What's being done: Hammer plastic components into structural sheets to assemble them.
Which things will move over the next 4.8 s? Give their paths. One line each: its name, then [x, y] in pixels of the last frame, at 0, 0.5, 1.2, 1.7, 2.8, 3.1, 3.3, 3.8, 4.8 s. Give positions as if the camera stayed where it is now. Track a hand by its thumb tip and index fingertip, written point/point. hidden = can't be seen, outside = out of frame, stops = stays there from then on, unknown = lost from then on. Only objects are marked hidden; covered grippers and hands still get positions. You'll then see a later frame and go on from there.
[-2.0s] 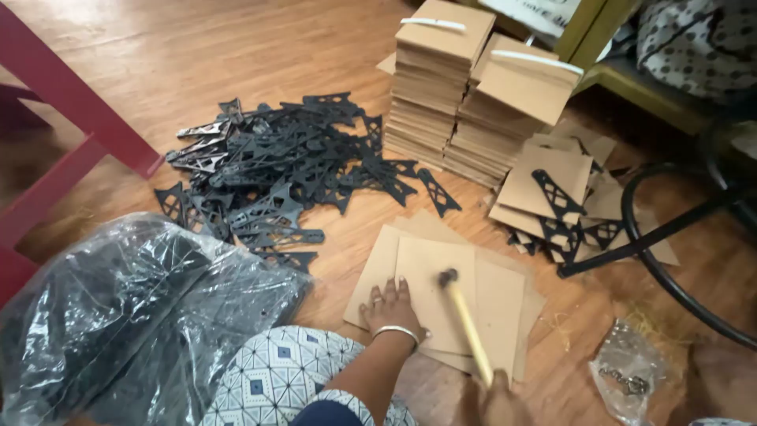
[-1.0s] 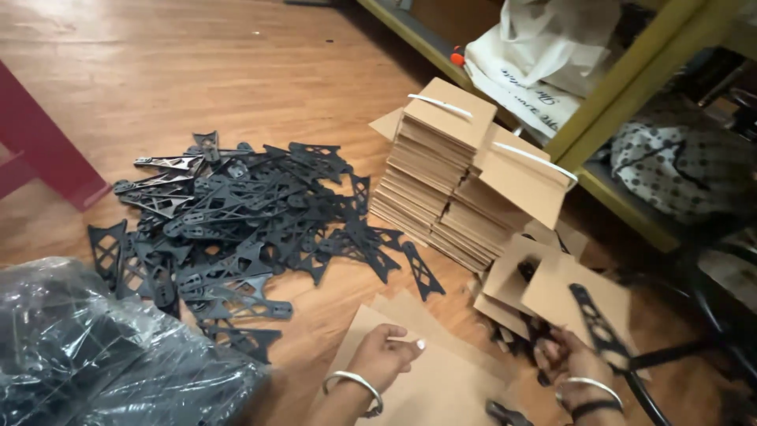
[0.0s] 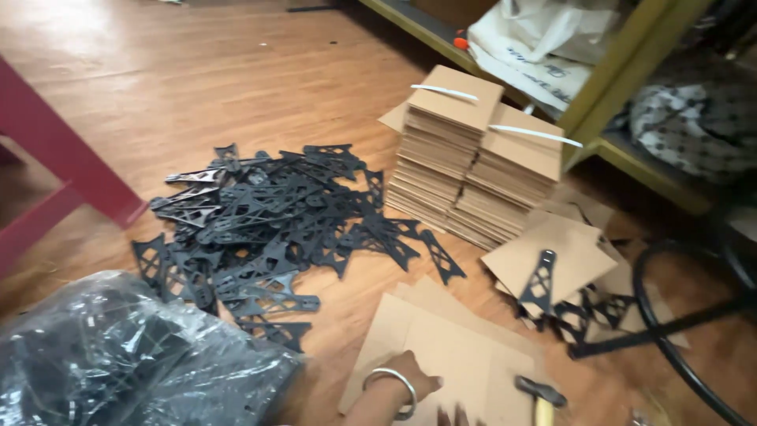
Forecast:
brown cardboard sheet: [482, 246] [441, 341] [456, 372] [460, 365] [458, 364] [458, 364] [458, 364] [458, 365] [456, 355]
black plastic lattice stand: [441, 257] [435, 253] [456, 410] [457, 393] stops
left hand: [442, 378]/[409, 366] [428, 370]/[400, 359] [417, 374]/[402, 354] [453, 397]/[434, 370] [449, 401]/[429, 371] [450, 402]/[428, 371] [449, 404]/[429, 372] [449, 404]/[429, 373] [455, 395]/[428, 368]

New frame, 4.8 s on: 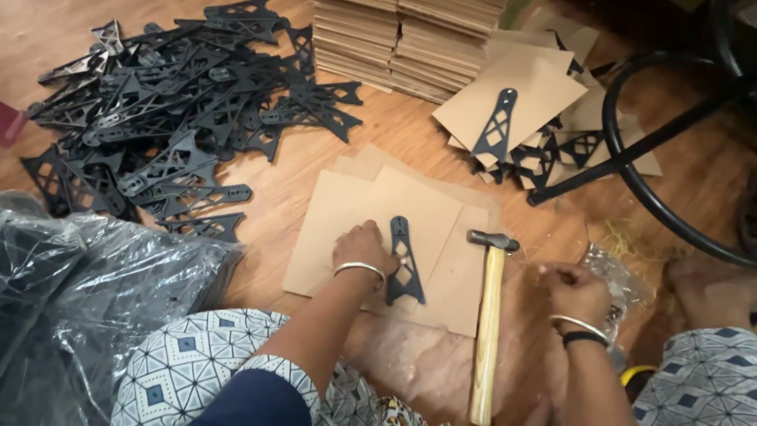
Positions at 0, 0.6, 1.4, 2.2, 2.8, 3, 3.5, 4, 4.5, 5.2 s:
wooden-handled hammer: [488, 317] [488, 317] [488, 317] [488, 317] [488, 317] [488, 317] [463, 254] [451, 208] [458, 216] [448, 255]
left hand: [400, 263]/[373, 241] [404, 261]/[372, 239] [399, 258]/[371, 237] [390, 261]/[368, 234] [396, 257]/[374, 234] [397, 253]/[373, 232] [396, 255]/[373, 236] [393, 254]/[370, 231] [390, 250]/[372, 228] [393, 260]/[369, 236]
right hand: [536, 273]/[537, 269] [514, 258]/[525, 254] [427, 225]/[429, 226] [409, 215]/[409, 217] [427, 213]/[432, 227] [481, 298]/[494, 298] [476, 306]/[491, 274] [453, 269]/[481, 238] [447, 275]/[469, 240] [446, 279]/[454, 271]

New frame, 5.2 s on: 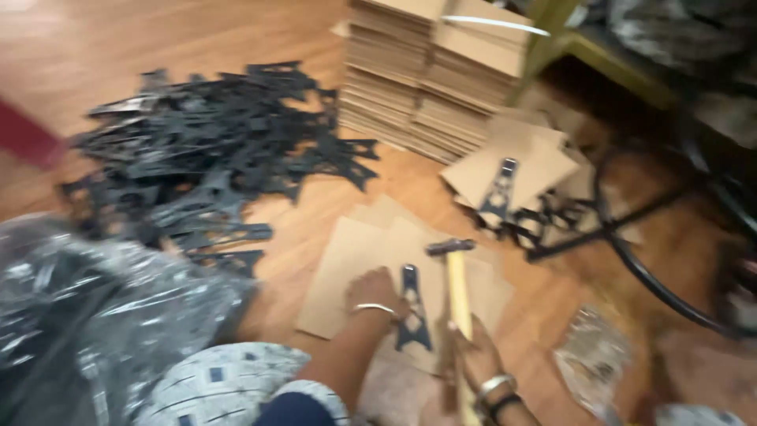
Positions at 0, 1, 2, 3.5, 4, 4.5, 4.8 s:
wooden-handled hammer: [459, 305] [455, 331] [455, 331] [454, 322] [462, 299] [474, 305] [481, 309]
black plastic lattice stand: [412, 309] [414, 311] [410, 312] [412, 311] [412, 311] [412, 311] [414, 292]
left hand: [405, 307]/[381, 282] [413, 288]/[387, 284] [398, 301]/[384, 282] [407, 328]/[389, 287] [406, 325]/[390, 284] [413, 329]/[394, 289] [448, 345]/[412, 290]
right hand: [453, 329]/[459, 321] [578, 363]/[590, 369] [417, 275]/[421, 285] [471, 358]/[484, 340] [466, 351]/[485, 335] unknown

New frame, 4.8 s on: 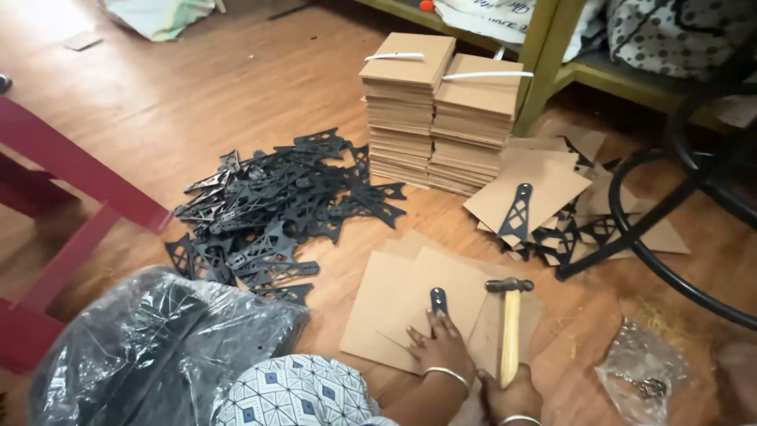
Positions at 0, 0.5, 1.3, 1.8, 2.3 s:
wooden-handled hammer: [511, 331] [507, 333] [470, 318] [454, 352] [461, 333]
brown cardboard sheet: [433, 298] [434, 292] [426, 316] stops
left hand: [476, 364]/[440, 314] [412, 297]/[404, 277] [419, 362]/[395, 316] stops
right hand: [480, 376]/[511, 373] [485, 371]/[512, 370] [472, 374]/[490, 353] [486, 393]/[494, 370] [472, 377]/[488, 358]

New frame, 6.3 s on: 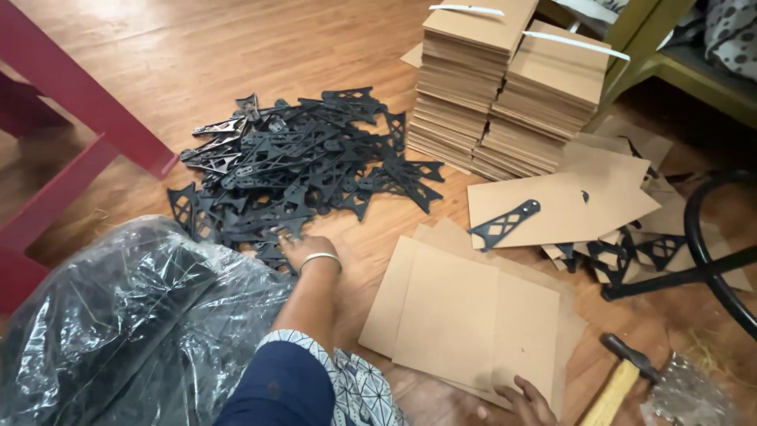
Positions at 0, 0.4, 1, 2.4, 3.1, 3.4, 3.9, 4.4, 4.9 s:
brown cardboard sheet: [450, 314] [450, 314] [458, 315] [466, 307] stops
black plastic lattice stand: [282, 240] [373, 224] [479, 366] [463, 340] stops
left hand: [321, 241]/[311, 241] [378, 232]/[375, 229] [471, 353]/[418, 287] [443, 327]/[441, 292] [442, 322]/[441, 292] [451, 332]/[441, 292] [456, 333]/[442, 294] [459, 340]/[447, 293] [460, 347]/[447, 292]
right hand: [484, 410]/[484, 402] [482, 393]/[504, 364] [502, 361]/[495, 359] [473, 350]/[477, 350] stops

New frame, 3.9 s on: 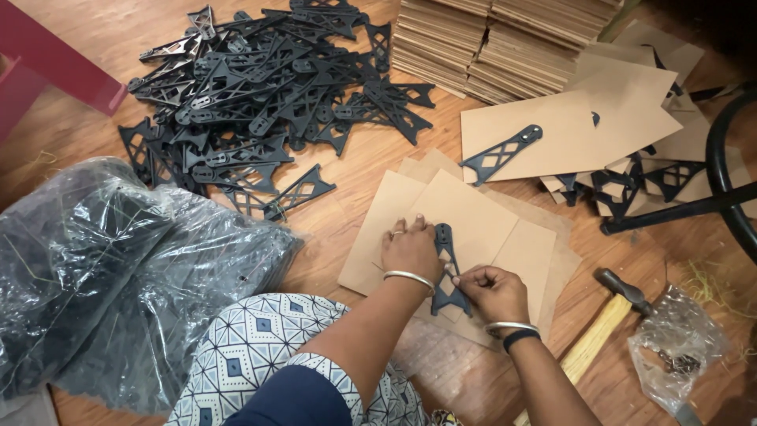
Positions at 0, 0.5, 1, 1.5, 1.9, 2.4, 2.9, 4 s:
left hand: [443, 264]/[429, 224] [445, 270]/[434, 223] [446, 277]/[434, 222] [447, 280]/[435, 223] [448, 278]/[436, 222] [453, 283]/[436, 222] [451, 278]/[436, 219] [451, 278]/[416, 211]
right hand: [456, 281]/[462, 283] [458, 282]/[463, 283] [460, 283]/[464, 284] [458, 283]/[463, 285] [460, 282]/[465, 284] [461, 282]/[465, 283] [461, 279]/[466, 281] [676, 350]/[678, 358]

